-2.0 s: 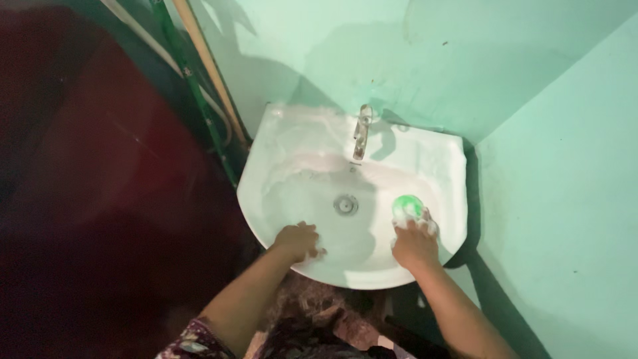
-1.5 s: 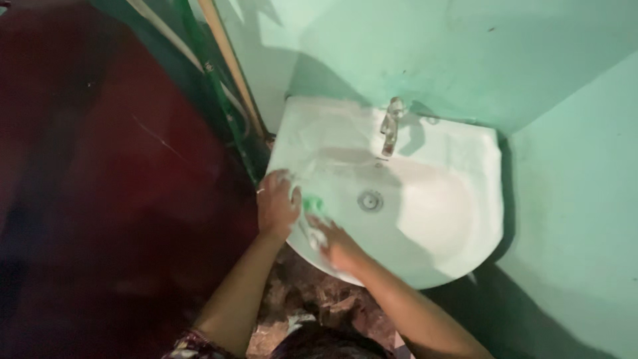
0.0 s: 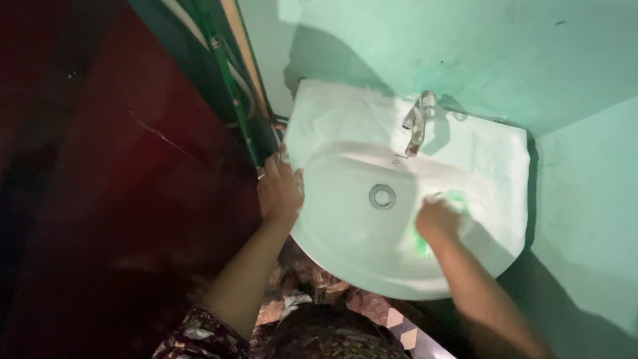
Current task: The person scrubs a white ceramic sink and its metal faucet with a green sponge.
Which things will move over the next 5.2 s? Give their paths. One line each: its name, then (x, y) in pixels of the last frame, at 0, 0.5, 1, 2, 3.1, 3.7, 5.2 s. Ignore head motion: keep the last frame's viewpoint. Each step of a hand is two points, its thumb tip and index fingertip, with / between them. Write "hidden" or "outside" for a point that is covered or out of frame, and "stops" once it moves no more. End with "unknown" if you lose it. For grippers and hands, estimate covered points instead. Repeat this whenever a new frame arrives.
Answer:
green sponge: (442, 211) (380, 234) (359, 221) (394, 196) (461, 184) (341, 168) (326, 215)
left hand: (301, 174)/(282, 147) (306, 175)/(284, 147) (309, 181)/(303, 165) (308, 182)/(306, 173) stops
right hand: (425, 206)/(429, 206) (384, 269)/(376, 253) (350, 254)/(347, 247) (403, 233)/(391, 218) (444, 209)/(439, 189) (345, 198)/(334, 185) (330, 247)/(317, 222)

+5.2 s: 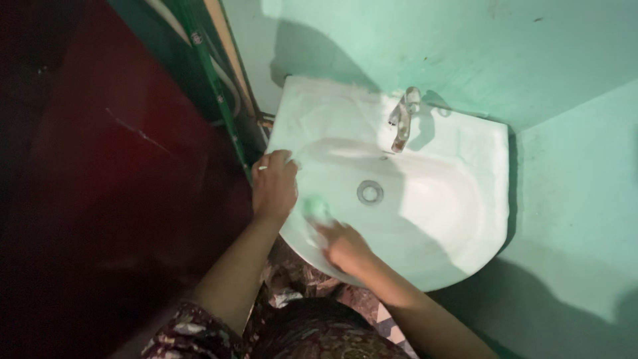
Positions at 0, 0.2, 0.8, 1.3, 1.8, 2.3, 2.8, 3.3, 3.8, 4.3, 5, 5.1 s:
green sponge: (316, 210) (415, 225) (356, 217) (319, 185) (417, 195) (380, 211) (317, 170) (406, 210) (382, 233) (351, 224) (472, 122) (426, 123)
left hand: (293, 172)/(296, 167) (293, 173)/(297, 167) (294, 173)/(297, 165) (292, 172)/(295, 165) (292, 172)/(295, 165) (293, 170)/(295, 164) (294, 168)/(295, 161) (293, 170)/(295, 160) (292, 170)/(289, 158) (294, 171)/(290, 158) (297, 168)/(298, 153) (298, 167)/(297, 149)
right hand: (320, 243)/(307, 218) (414, 252)/(409, 239) (359, 250)/(345, 225) (323, 226)/(325, 202) (397, 232)/(403, 210) (384, 239)/(372, 226) (315, 203)/(312, 186) (390, 226)/(392, 210) (377, 255)/(369, 235) (354, 251)/(342, 236) (445, 139)/(458, 121) (417, 146)/(426, 129)

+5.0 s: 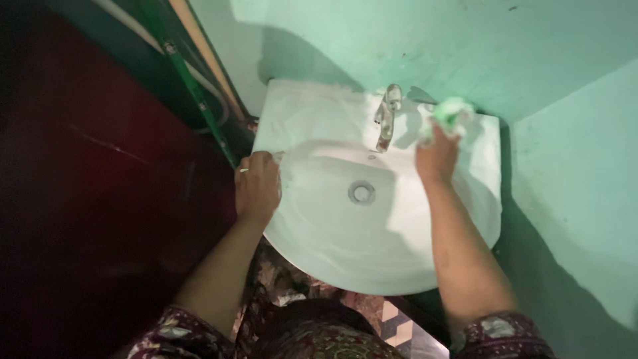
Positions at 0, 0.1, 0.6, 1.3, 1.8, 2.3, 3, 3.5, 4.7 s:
green sponge: (450, 118) (405, 121) (414, 117) (428, 118) (480, 141) (465, 195) (433, 224) (303, 237) (319, 174)
left hand: (277, 173)/(278, 158) (278, 172)/(275, 153) (279, 171)/(242, 144) (280, 171)/(243, 147) (280, 173)/(246, 153) (276, 175)/(261, 141) (335, 269)/(317, 269) (286, 229)/(286, 218) (292, 185)/(288, 166)
right hand: (424, 136)/(435, 117) (398, 144)/(406, 127) (400, 158)/(403, 142) (397, 148)/(407, 127) (450, 166)/(459, 144) (436, 226)/(442, 204) (426, 255)/(423, 239) (295, 264)/(299, 246) (327, 205)/(321, 189)

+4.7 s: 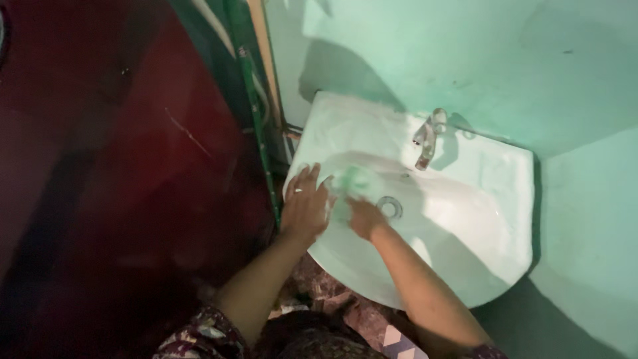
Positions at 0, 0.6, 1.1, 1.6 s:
green sponge: (351, 186) (382, 223) (409, 225) (351, 245)
left hand: (332, 198)/(330, 178) (344, 203)/(332, 173) stops
right hand: (355, 218)/(351, 202) (389, 205)/(391, 191) (406, 218)/(408, 206) (371, 273)/(358, 266)

